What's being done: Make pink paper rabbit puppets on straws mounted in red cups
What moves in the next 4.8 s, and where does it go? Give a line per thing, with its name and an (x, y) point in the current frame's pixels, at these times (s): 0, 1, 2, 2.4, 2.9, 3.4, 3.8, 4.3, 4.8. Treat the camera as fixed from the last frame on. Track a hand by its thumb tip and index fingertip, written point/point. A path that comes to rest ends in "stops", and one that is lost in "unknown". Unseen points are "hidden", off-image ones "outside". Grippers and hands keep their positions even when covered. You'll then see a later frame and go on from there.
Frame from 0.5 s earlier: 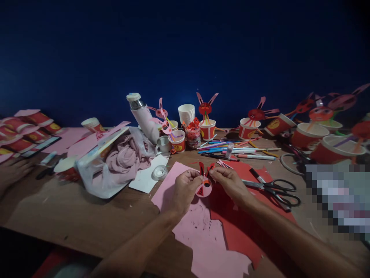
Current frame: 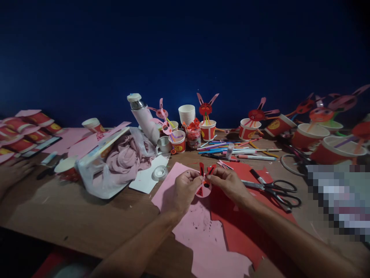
pink paper rabbit face: (203, 188) (204, 189) (203, 188) (203, 187) (204, 188) (203, 188) (203, 185) (204, 184) (196, 172)
red paper ear strip: (202, 168) (203, 168) (201, 168) (199, 168) (201, 168) (200, 167) (198, 166) (200, 165) (189, 157)
left hand: (204, 175)/(202, 178) (206, 177)/(203, 176) (206, 177)/(207, 182) (203, 176)/(204, 181) (207, 176)/(206, 181) (205, 176)/(205, 183) (204, 174)/(202, 182) (205, 174)/(204, 180) (196, 166)/(195, 169)
right hand: (206, 176)/(211, 183) (207, 176)/(207, 171) (208, 175)/(208, 166) (207, 175)/(210, 182) (208, 174)/(213, 183) (207, 175)/(211, 184) (207, 175)/(208, 183) (209, 175)/(210, 181) (214, 166)/(216, 179)

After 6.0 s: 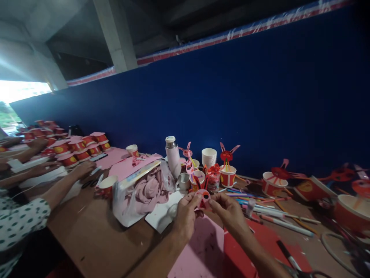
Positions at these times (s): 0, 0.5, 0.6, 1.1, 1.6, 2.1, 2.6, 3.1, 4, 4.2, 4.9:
pink paper rabbit face: (203, 199) (209, 194) (209, 194) (208, 195) (205, 199) (209, 207) (209, 210) (208, 213) stops
red paper ear strip: (197, 182) (197, 186) (197, 186) (196, 190) (192, 190) (198, 192) (200, 195) (199, 196) (198, 196) (198, 196) (202, 198)
left hand: (203, 194)/(203, 195) (202, 198)/(202, 193) (205, 201)/(206, 193) (208, 203)/(210, 199) (201, 201)/(203, 206) (204, 202)/(206, 214) (204, 205)/(208, 214) (200, 202)/(202, 211) (202, 203)/(202, 209) (202, 203)/(202, 210) (201, 201)/(204, 204)
right hand: (209, 199)/(210, 205) (216, 197)/(215, 200) (215, 199)/(213, 201) (210, 205)/(207, 207) (211, 207)/(208, 209) (211, 196)/(212, 202) (210, 199)/(212, 206) stops

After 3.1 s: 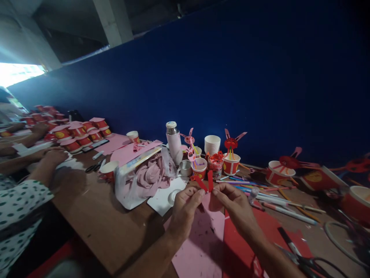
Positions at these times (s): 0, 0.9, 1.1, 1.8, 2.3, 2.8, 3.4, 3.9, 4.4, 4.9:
pink paper rabbit face: (211, 201) (211, 200) (211, 201) (210, 200) (211, 199) (211, 195) (214, 215) (216, 234) (218, 237) (218, 228)
red paper ear strip: (201, 184) (200, 183) (200, 183) (205, 185) (203, 222) hidden hidden (190, 210) (194, 219) (203, 226)
left hand: (203, 190)/(205, 199) (205, 191)/(204, 197) (205, 191)/(204, 197) (203, 189)/(207, 192) (199, 191)/(205, 193) unknown
right hand: (213, 188)/(214, 199) (212, 189)/(212, 197) (212, 189)/(212, 197) (212, 189)/(213, 197) (213, 188)/(214, 197) (213, 185)/(214, 194) (216, 203)/(218, 212) (220, 224)/(219, 225) (227, 233)/(223, 224) (206, 242)/(204, 245)

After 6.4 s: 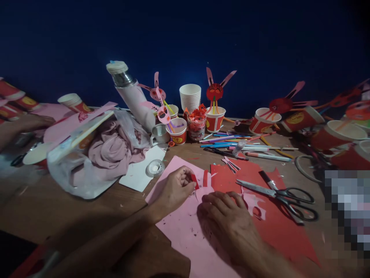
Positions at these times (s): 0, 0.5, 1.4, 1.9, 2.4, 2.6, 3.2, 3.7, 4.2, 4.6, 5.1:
right hand: (207, 212)/(201, 208) (208, 211)/(202, 207) (210, 203)/(201, 198) (210, 202)/(201, 196) (209, 201)/(201, 195) (209, 202)/(202, 196) (206, 203)/(200, 195) (205, 203)/(200, 194) (209, 205)/(204, 205) stops

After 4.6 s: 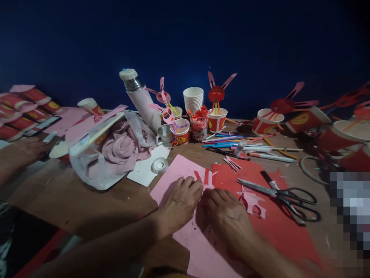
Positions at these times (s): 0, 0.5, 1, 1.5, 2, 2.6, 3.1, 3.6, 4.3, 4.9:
pink paper rabbit face: (207, 188) (207, 188) (207, 187) (203, 190) (203, 188) (201, 166) (195, 170) (197, 174) stops
red paper ear strip: (198, 176) (197, 176) (197, 176) (198, 179) (198, 177) (191, 148) (189, 152) (192, 156) stops
left hand: (195, 196)/(203, 192) (195, 193)/(204, 187) (193, 193)/(205, 186) (180, 187)/(188, 184) (181, 185)/(185, 183) (198, 170)/(205, 164) (193, 166)/(199, 166) (192, 170)/(197, 168) stops
right hand: (210, 203)/(205, 204) (211, 203)/(205, 204) (211, 202)/(205, 203) (208, 199)/(207, 199) (209, 193)/(207, 196) (212, 164)/(213, 175) (204, 169)/(206, 181) (202, 172)/(206, 182) stops

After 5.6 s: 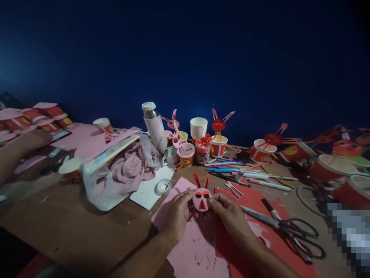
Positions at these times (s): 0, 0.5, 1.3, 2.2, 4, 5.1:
pink paper rabbit face: (202, 199) (201, 198) (196, 194) (190, 206) (189, 211) (187, 212)
red paper ear strip: (197, 181) (196, 180) (187, 176) (193, 190) (189, 194) (187, 193)
red paper cup with white inside: (199, 124) (199, 124) (199, 124) (199, 124) (195, 125) (194, 105)
left hand: (194, 191)/(200, 195) (204, 200)/(204, 198) (197, 196)/(192, 195) (189, 209)/(193, 206) (182, 202)/(186, 205) (181, 199)/(186, 204)
right hand: (208, 198)/(211, 209) (208, 197)/(209, 208) (256, 191)/(250, 191) (228, 190)/(226, 195) (200, 124)/(197, 127) (197, 98)/(199, 101)

